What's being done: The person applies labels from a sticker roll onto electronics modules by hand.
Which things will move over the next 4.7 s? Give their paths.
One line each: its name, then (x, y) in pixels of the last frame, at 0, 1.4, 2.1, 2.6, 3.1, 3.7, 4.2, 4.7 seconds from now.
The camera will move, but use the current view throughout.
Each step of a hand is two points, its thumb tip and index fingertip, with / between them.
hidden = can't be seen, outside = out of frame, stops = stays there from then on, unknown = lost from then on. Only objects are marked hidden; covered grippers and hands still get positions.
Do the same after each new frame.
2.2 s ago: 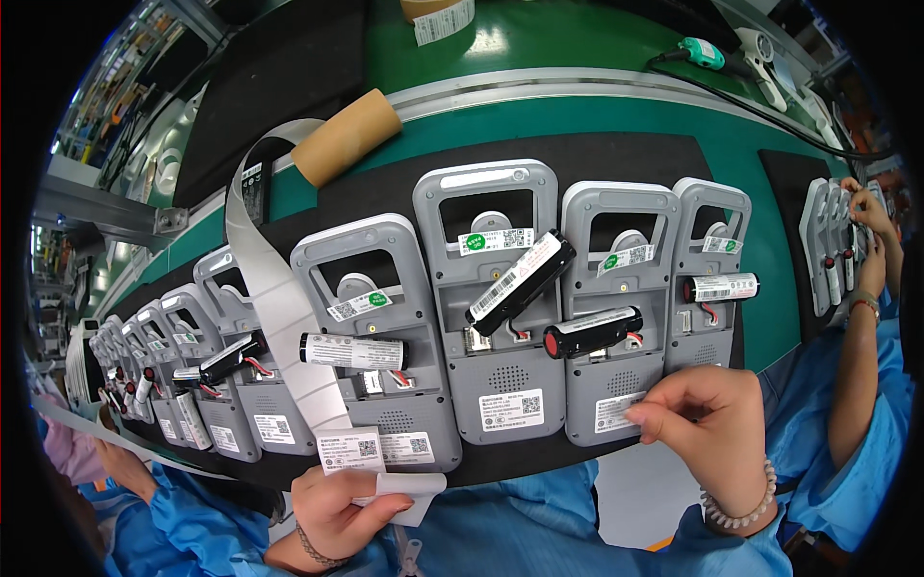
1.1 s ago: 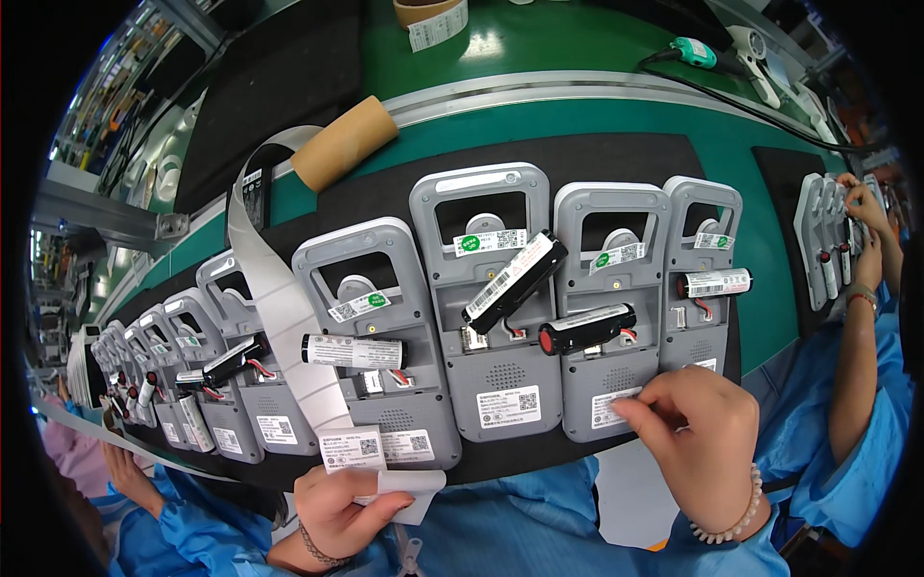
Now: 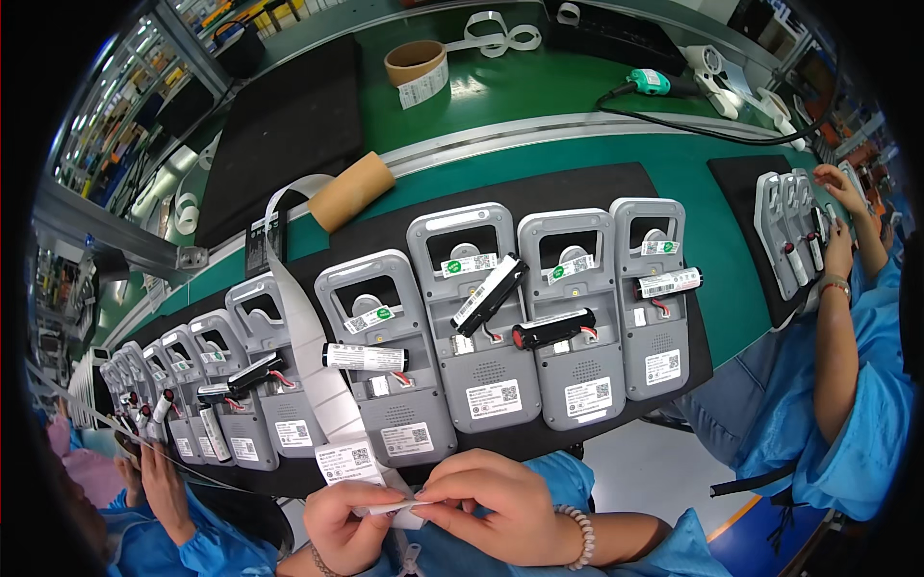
white label strip: (346, 459) (359, 452) (348, 458) (344, 460) (347, 458) (351, 455) (289, 316) (386, 447)
left hand: (384, 502)/(379, 496) (407, 500)/(389, 490) (398, 503)/(375, 499) (389, 504)/(366, 497) (395, 503)/(372, 499) (397, 498)/(376, 496) (380, 486)/(375, 476) (437, 501)/(427, 485)
right hand: (423, 511)/(421, 491) (663, 395)/(677, 381) (674, 371)/(681, 373) unknown

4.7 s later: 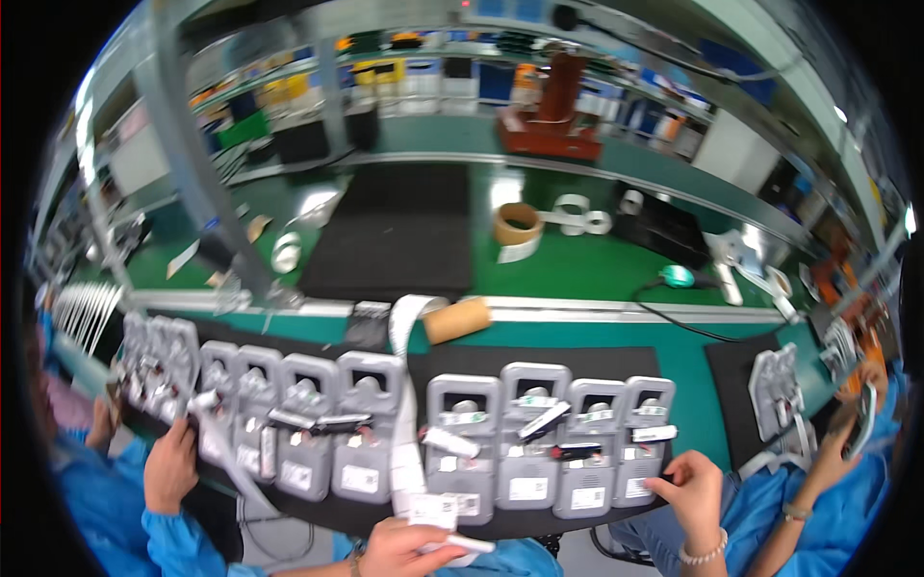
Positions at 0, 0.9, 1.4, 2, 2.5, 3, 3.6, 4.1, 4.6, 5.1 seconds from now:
cardboard label roll core: (456, 320) (447, 318) (625, 278) hidden hidden hidden hidden hidden hidden (383, 323)
white label strip: (427, 508) (316, 546) (362, 532) (502, 506) hidden hidden hidden hidden (489, 473) (454, 459)
left hand: (457, 554)/(452, 541) outside outside outside (481, 571)/(493, 561) (486, 573)/(493, 558) (490, 565)/(487, 553) (435, 547)/(442, 540) (450, 547)/(458, 543) (462, 548)/(473, 549)
right hand: (645, 485)/(667, 484) (472, 335)/(459, 300) (607, 312)/(615, 269) (615, 362)/(614, 339) (550, 311)/(546, 288) (573, 340)/(567, 316) (614, 388)/(607, 362) (615, 436)/(611, 411) (633, 443)/(634, 419) (384, 325)/(376, 302)

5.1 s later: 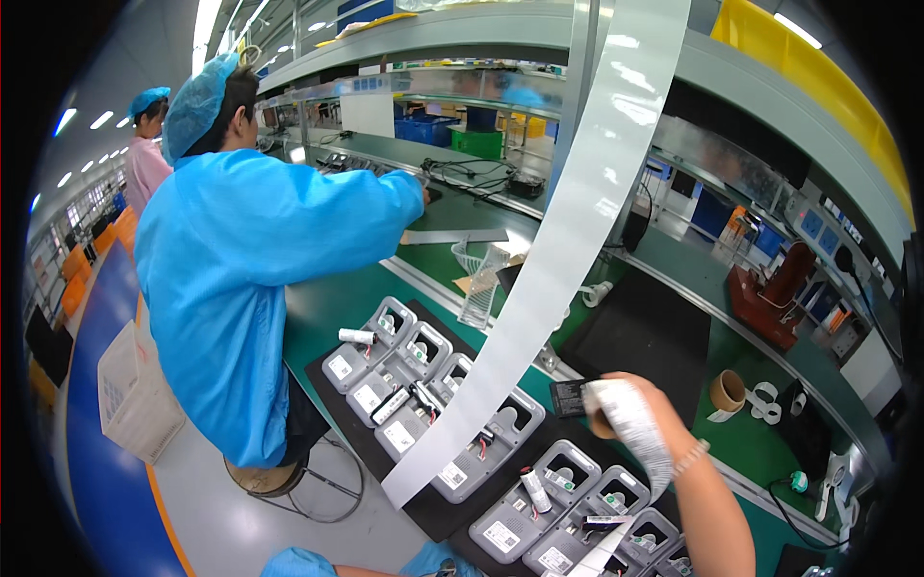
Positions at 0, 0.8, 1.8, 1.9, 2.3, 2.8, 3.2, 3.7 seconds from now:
cardboard label roll core: (606, 410) (581, 397) (773, 500) (753, 576) (727, 568) (678, 547) (621, 518) (591, 501)
white label strip: (599, 551) (596, 544) outside outside hidden hidden hidden (553, 523)
black foam mat: (614, 454) (614, 454) (614, 454) (614, 454) (614, 454) (583, 413) (540, 381) (525, 365)
gray electronics module: (534, 499) (534, 499) (534, 499) (534, 499) (534, 499) (437, 397) (401, 354) (379, 346)
gray electronics module: (589, 522) (589, 522) (589, 522) (589, 522) (589, 522) (498, 434) (446, 388) (420, 371)
gray electronics module: (641, 545) (641, 545) (641, 545) (641, 545) (592, 520) (528, 481) (493, 429) (466, 414)
gray electronics module: (675, 567) (675, 567) (675, 567) (675, 567) (640, 542) (594, 507) (538, 471) (518, 452)
left hand: outside outside outside outside (458, 567)/(468, 564) (356, 440)/(365, 438) (322, 389)/(323, 384) outside
right hand: (604, 412)/(607, 388) (586, 393)/(587, 390) (752, 492)/(775, 477) (737, 562)/(742, 537) outside (669, 565)/(641, 542) (628, 511)/(588, 483) (597, 487)/(554, 477)

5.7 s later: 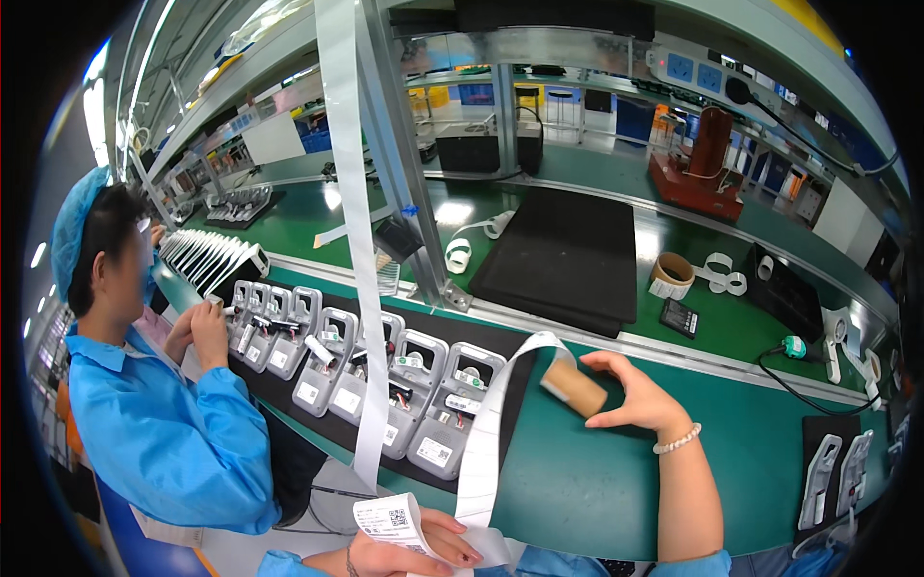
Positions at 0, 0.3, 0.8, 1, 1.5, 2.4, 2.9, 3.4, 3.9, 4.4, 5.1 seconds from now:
cardboard label roll core: (573, 387) (567, 391) (719, 362) (681, 380) (596, 479) (596, 479) (599, 367) (572, 344) (577, 336) stops
white label strip: (476, 483) (487, 482) (503, 488) (495, 486) (508, 512) (481, 508) (442, 495) (468, 476) (486, 512) (503, 507) (510, 511)
left hand: outside/(448, 569) outside/(437, 576) (449, 574)/(441, 566) outside/(443, 571) outside outside/(437, 571) (340, 553)/(344, 547) (466, 551)/(484, 547) (486, 564)/(503, 555) (328, 501)/(340, 494) (344, 505)/(359, 493)
right hand: (594, 420)/(588, 363) (589, 416)/(580, 375) (762, 354)/(727, 303) (704, 377)/(699, 351) (597, 464)/(619, 420) (583, 493)/(595, 435) (634, 353)/(623, 324) (585, 328)/(563, 334) (500, 526)/(490, 493) (553, 499)/(546, 470) (559, 502)/(549, 475)

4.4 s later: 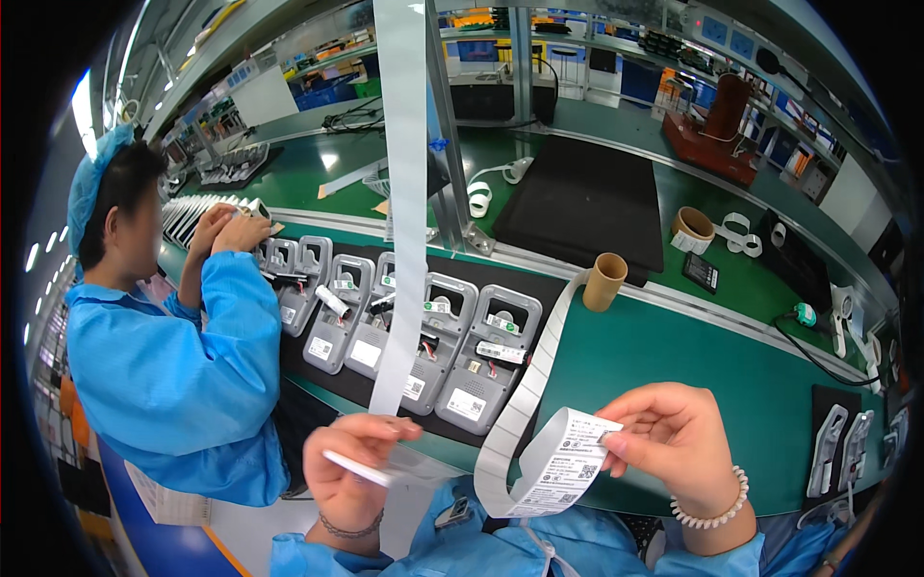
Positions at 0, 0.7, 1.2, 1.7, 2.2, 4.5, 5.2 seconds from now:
cardboard label roll core: (603, 281) (603, 281) (603, 281) (603, 281) (603, 281) (651, 378) (619, 298)
white label strip: (556, 462) (562, 466) (542, 438) (671, 474) (529, 465) (584, 432) (502, 432)
left hand: (359, 473)/(371, 462) (377, 476)/(396, 459) (491, 544)/(524, 481) (428, 448)/(446, 436) (360, 436)/(383, 413) unknown
right hand: (610, 449)/(599, 417) (614, 452)/(602, 423) (586, 570)/(589, 555) (792, 489)/(797, 480) outside (656, 407)/(674, 422) (613, 317)/(622, 273)

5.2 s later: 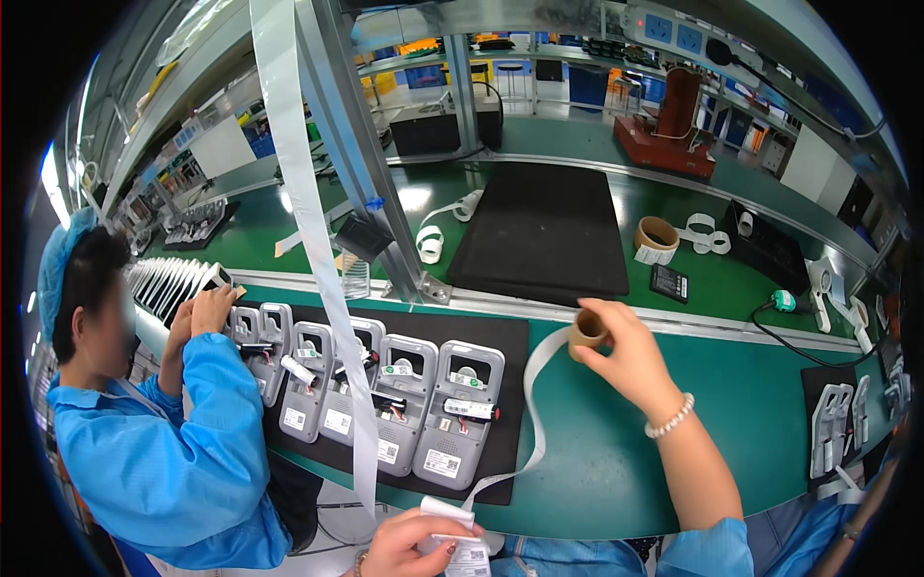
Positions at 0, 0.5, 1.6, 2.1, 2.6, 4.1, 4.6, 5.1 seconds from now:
cardboard label roll core: (588, 333) (551, 324) stops
white label strip: (484, 488) (484, 498) (510, 375) (525, 366) (528, 366) (524, 367) (526, 376) (527, 381)
left hand: (459, 562)/(469, 551) (457, 561)/(469, 553) (451, 492)/(448, 492) (487, 485)/(491, 484) (492, 486)/(499, 481) stops
right hand: (583, 353)/(587, 307) (609, 380)/(618, 339) (622, 417)/(626, 421) (609, 440)/(619, 420) unknown

